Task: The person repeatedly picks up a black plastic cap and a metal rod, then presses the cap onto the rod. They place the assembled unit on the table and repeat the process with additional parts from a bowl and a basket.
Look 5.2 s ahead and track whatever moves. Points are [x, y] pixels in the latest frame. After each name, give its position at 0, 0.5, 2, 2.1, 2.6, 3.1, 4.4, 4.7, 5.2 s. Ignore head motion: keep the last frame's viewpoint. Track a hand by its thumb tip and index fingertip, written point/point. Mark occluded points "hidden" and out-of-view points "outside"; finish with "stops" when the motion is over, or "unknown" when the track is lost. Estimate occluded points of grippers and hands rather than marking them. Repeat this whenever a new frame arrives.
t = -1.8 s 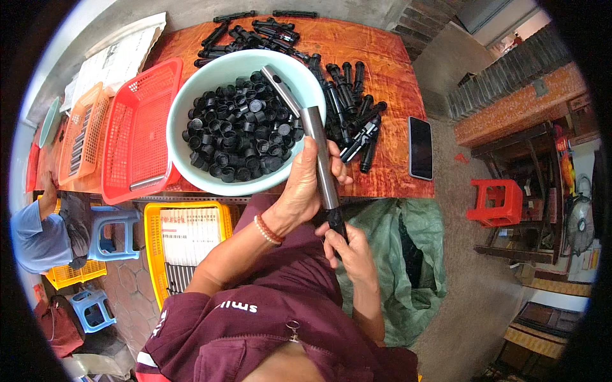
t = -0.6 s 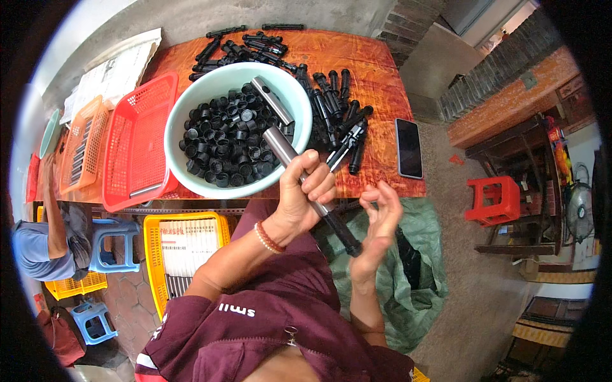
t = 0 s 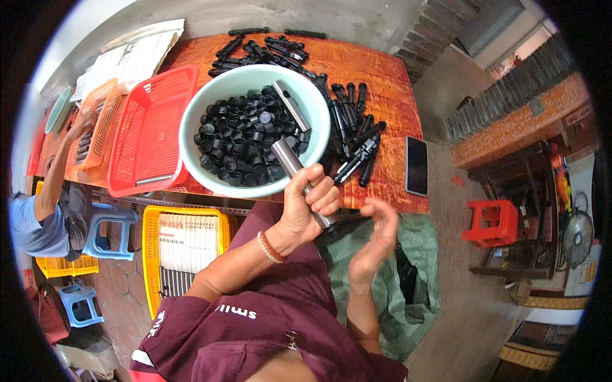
grey metal tube: [301, 184] [265, 176] [233, 209] [231, 210] [251, 208] [370, 193] stops
black plastic rod insert: [331, 228] [305, 219] [256, 249] [252, 250] [262, 244] hidden hidden hidden hidden
black plastic cap: hidden hidden hidden [276, 129] [276, 122] [386, 164] [379, 182] stops
left hand: [317, 167]/[310, 184] [276, 158]/[271, 177] [252, 201]/[246, 210] [249, 201]/[245, 210] [276, 208]/[267, 214] [380, 203]/[374, 192] [381, 205]/[375, 187] [380, 203]/[363, 190] [379, 201]/[363, 192]
right hand: [389, 239]/[372, 203] [293, 225]/[310, 216] [281, 132]/[279, 121] [280, 134]/[276, 121] [280, 126]/[279, 116] [386, 172]/[385, 155] [374, 192]/[379, 172] [368, 190]/[382, 176] [368, 184]/[390, 184]

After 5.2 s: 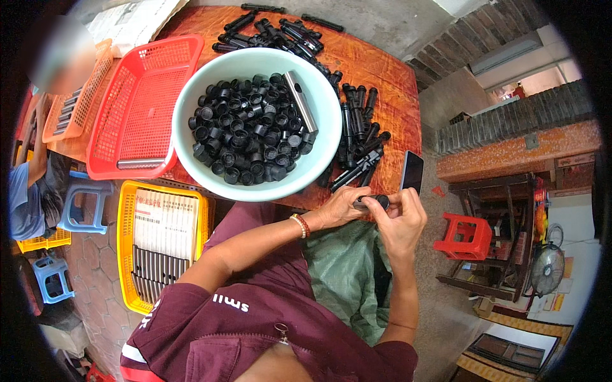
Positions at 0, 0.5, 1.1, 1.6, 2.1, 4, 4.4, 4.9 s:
grey metal tube: [367, 202] [366, 203] [360, 208] hidden hidden [158, 149] [130, 153] [130, 153]
left hand: [372, 212]/[358, 201] [373, 215]/[373, 199] [372, 215]/[375, 195] [368, 215]/[372, 195] [364, 217]/[372, 198] [148, 152]/[157, 145] [106, 168]/[92, 159] [122, 162]/[112, 156]
right hand: [370, 199]/[392, 203] [375, 214]/[381, 192] [355, 182]/[356, 179] [337, 173]/[349, 181] [341, 188]/[347, 188] [397, 216]/[392, 201] [387, 214]/[379, 200] [382, 215]/[374, 202]

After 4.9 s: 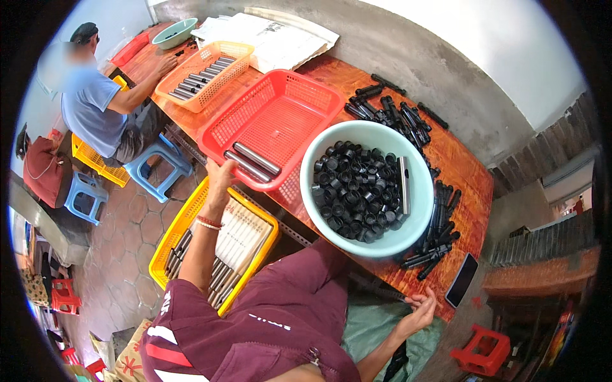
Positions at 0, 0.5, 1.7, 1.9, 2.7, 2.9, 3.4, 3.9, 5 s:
grey metal tube: [404, 185] [404, 185] [404, 185] [404, 185] [404, 185] [404, 185] [402, 179] [357, 210] [289, 223]
left hand: [234, 161]/[226, 150] [221, 156]/[219, 146] unknown
right hand: [431, 299]/[428, 288] [425, 291]/[421, 280] [380, 337]/[377, 328] [375, 339]/[372, 331] [363, 308]/[361, 303] [380, 301]/[377, 295] [398, 199]/[409, 187] [359, 240]/[379, 220] [432, 215]/[448, 203]

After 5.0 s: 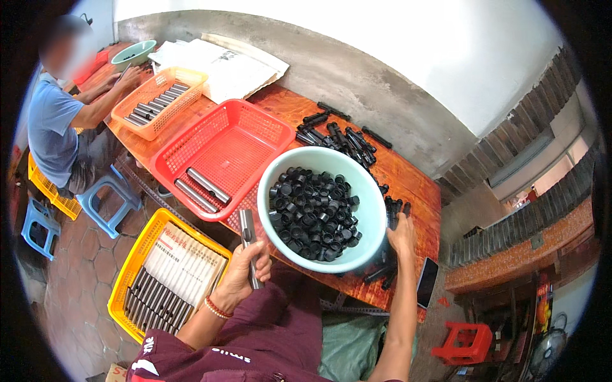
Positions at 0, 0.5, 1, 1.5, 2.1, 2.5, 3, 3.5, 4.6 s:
grey metal tube: [251, 248] [255, 256] [277, 265] [329, 289] [352, 296] [340, 263] [369, 288] [369, 297] [359, 298]
black plastic rod insert: hidden hidden [419, 229] [371, 302] [346, 322] [341, 329] [346, 345] [342, 347] [336, 344]
left hand: [260, 242]/[258, 254] [264, 250]/[263, 261] [289, 265]/[288, 270] [340, 290]/[344, 287] [354, 311]/[355, 304] [346, 249]/[349, 267] [378, 279]/[373, 293] [377, 296]/[370, 306] [367, 297]/[358, 310]
right hand: [386, 228]/[400, 216] [382, 223]/[394, 223] [429, 222]/[433, 217] [383, 315]/[397, 307] [348, 325]/[342, 319] [344, 327]/[332, 322] [354, 333]/[341, 331] [352, 334]/[340, 337] [344, 333]/[334, 338]

